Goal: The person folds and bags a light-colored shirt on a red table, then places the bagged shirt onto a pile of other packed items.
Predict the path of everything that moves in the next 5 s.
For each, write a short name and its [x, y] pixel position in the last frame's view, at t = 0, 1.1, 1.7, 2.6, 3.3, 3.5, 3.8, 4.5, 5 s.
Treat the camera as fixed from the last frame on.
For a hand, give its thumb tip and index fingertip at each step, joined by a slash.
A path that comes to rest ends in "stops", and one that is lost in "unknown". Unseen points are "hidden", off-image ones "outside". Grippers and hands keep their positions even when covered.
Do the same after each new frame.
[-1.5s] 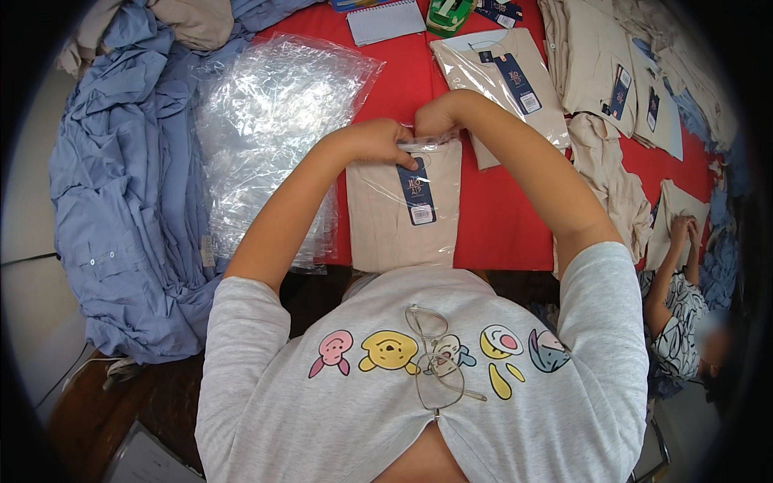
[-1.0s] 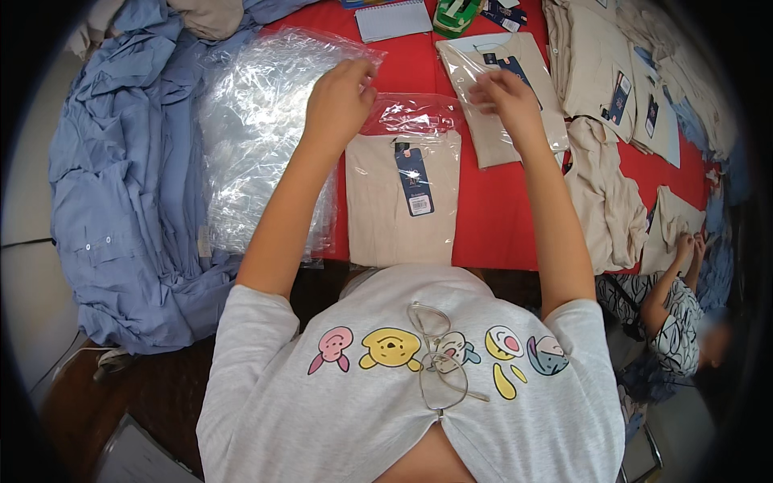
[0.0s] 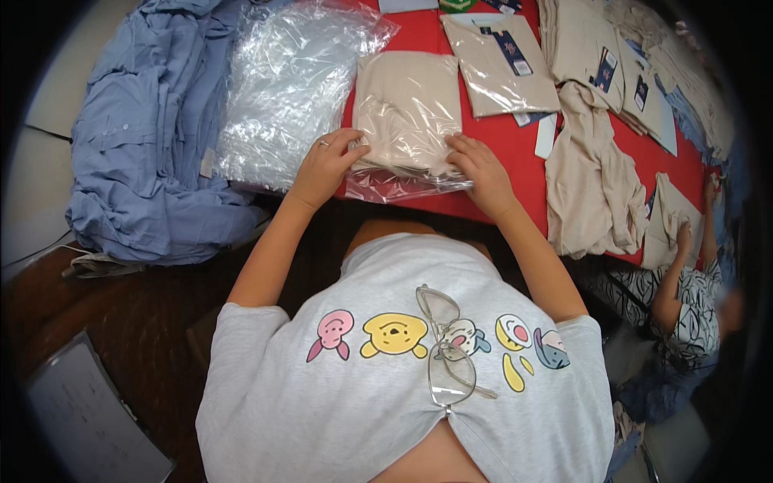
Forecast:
left hand: [350, 160]/[361, 152] [442, 176]/[437, 165] [399, 194]/[405, 160] [406, 174]/[423, 144] [408, 172]/[424, 143] [408, 172]/[424, 143] [428, 172]/[448, 147] [440, 184]/[462, 162] [440, 158]/[453, 123]
right hand: [456, 170]/[452, 159] [459, 205]/[470, 190] [423, 228]/[408, 202] [374, 204]/[371, 193] [380, 220]/[374, 210] [384, 235]/[376, 223] [395, 226]/[389, 203] [414, 233]/[411, 223] [425, 224]/[422, 207]

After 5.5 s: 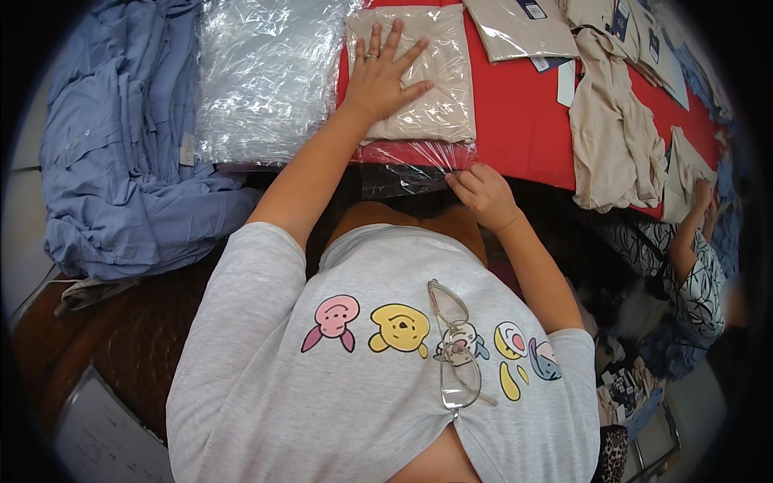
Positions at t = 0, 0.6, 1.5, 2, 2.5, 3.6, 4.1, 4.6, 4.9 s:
left hand: [433, 85]/[429, 40] [466, 122]/[473, 75] [466, 120]/[473, 76] [467, 121]/[473, 75] [407, 210]/[427, 160] [374, 111]/[374, 121] [409, 102]/[419, 70] [423, 91]/[424, 55] [421, 65]/[416, 27]
right hand: [457, 186]/[453, 179] [472, 172]/[468, 163] [477, 209]/[473, 194] [475, 197]/[468, 184] [474, 187]/[478, 183] [465, 101]/[466, 94] [430, 112]/[434, 73] [419, 114]/[428, 72] [423, 71]/[428, 35]

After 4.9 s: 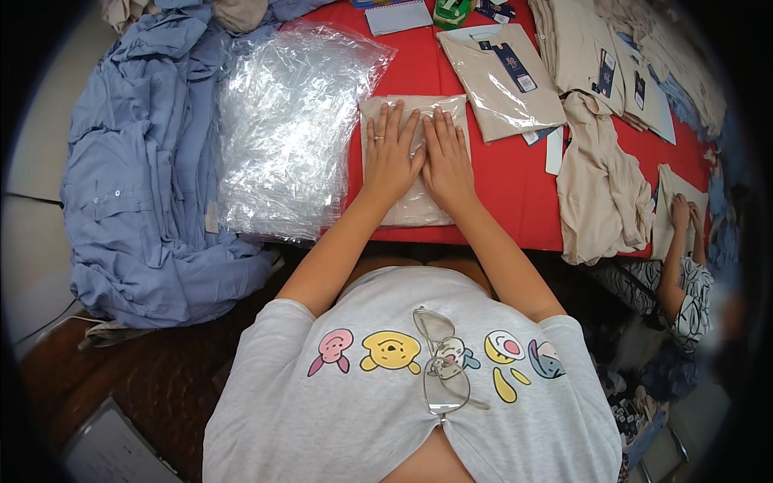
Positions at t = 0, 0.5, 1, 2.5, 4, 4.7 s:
beige shirt in clear plastic bag: [415, 158] [417, 158] [419, 159] [411, 154] [422, 210] [446, 170]
left hand: [422, 148]/[417, 111] [421, 148]/[416, 112] [405, 183]/[413, 177] [363, 202]/[366, 198] [370, 236]/[384, 239] [351, 180]/[382, 160]
right hand: [424, 154]/[428, 118] [424, 151]/[428, 117] [430, 124]/[426, 84] [447, 216]/[449, 215] [485, 198]/[486, 205] [500, 193]/[498, 182]

